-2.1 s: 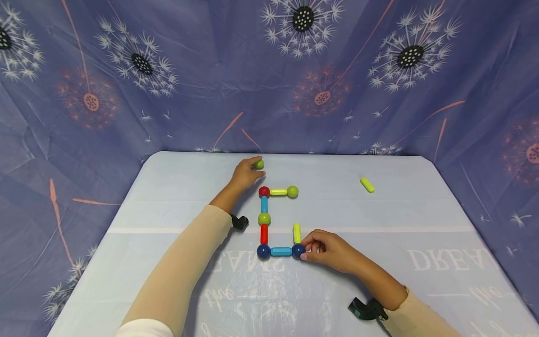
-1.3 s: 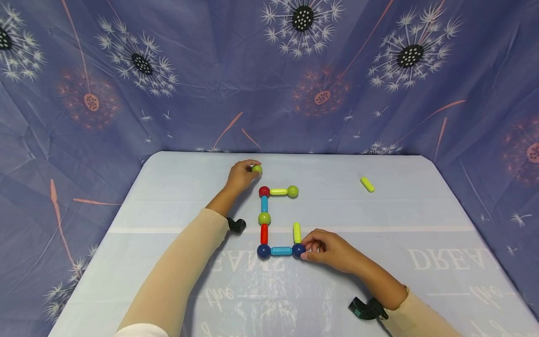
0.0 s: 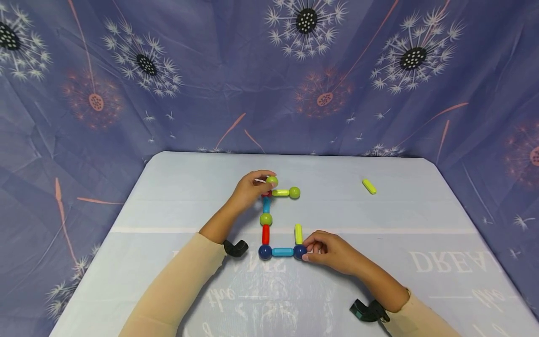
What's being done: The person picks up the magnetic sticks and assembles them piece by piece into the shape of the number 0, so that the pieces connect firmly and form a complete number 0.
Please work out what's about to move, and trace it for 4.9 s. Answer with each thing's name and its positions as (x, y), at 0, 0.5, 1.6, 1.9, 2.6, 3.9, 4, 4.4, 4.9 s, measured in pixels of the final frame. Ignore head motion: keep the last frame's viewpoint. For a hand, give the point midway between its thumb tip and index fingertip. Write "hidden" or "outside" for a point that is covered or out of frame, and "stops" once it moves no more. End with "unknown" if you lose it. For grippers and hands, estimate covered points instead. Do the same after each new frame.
green magnetic ball: (272, 182) (281, 194) (294, 213) (295, 216) stops
left hand: (275, 181) (284, 194) (297, 213) (298, 216) (300, 219) (270, 208) (268, 211) (267, 217) (268, 219)

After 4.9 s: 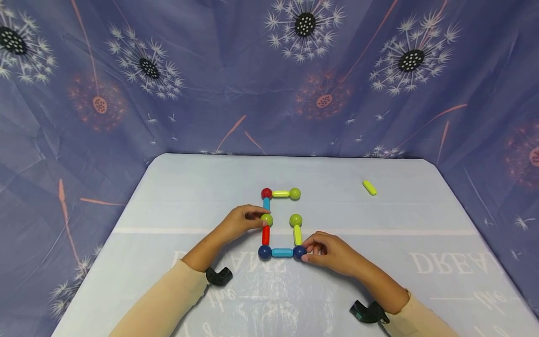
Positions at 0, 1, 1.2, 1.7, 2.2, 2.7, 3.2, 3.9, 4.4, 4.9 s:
yellow-green magnetic stick: (370, 187) (370, 187) (370, 187) (369, 187) (368, 186) (369, 186) (369, 186) (359, 184) (339, 190) (319, 195)
right hand: (303, 257) (335, 208) (345, 197) (358, 187) (368, 184) (371, 184) (370, 187) (361, 184) (341, 188) (319, 191)

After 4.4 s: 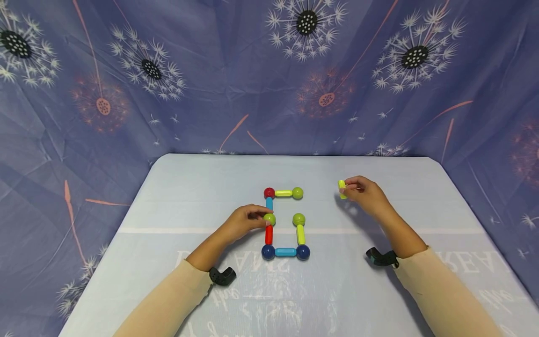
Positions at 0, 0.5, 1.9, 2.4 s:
yellow-green magnetic stick: (342, 189) (322, 194) (299, 203) hidden
right hand: (344, 187) (322, 190) (299, 198) unknown

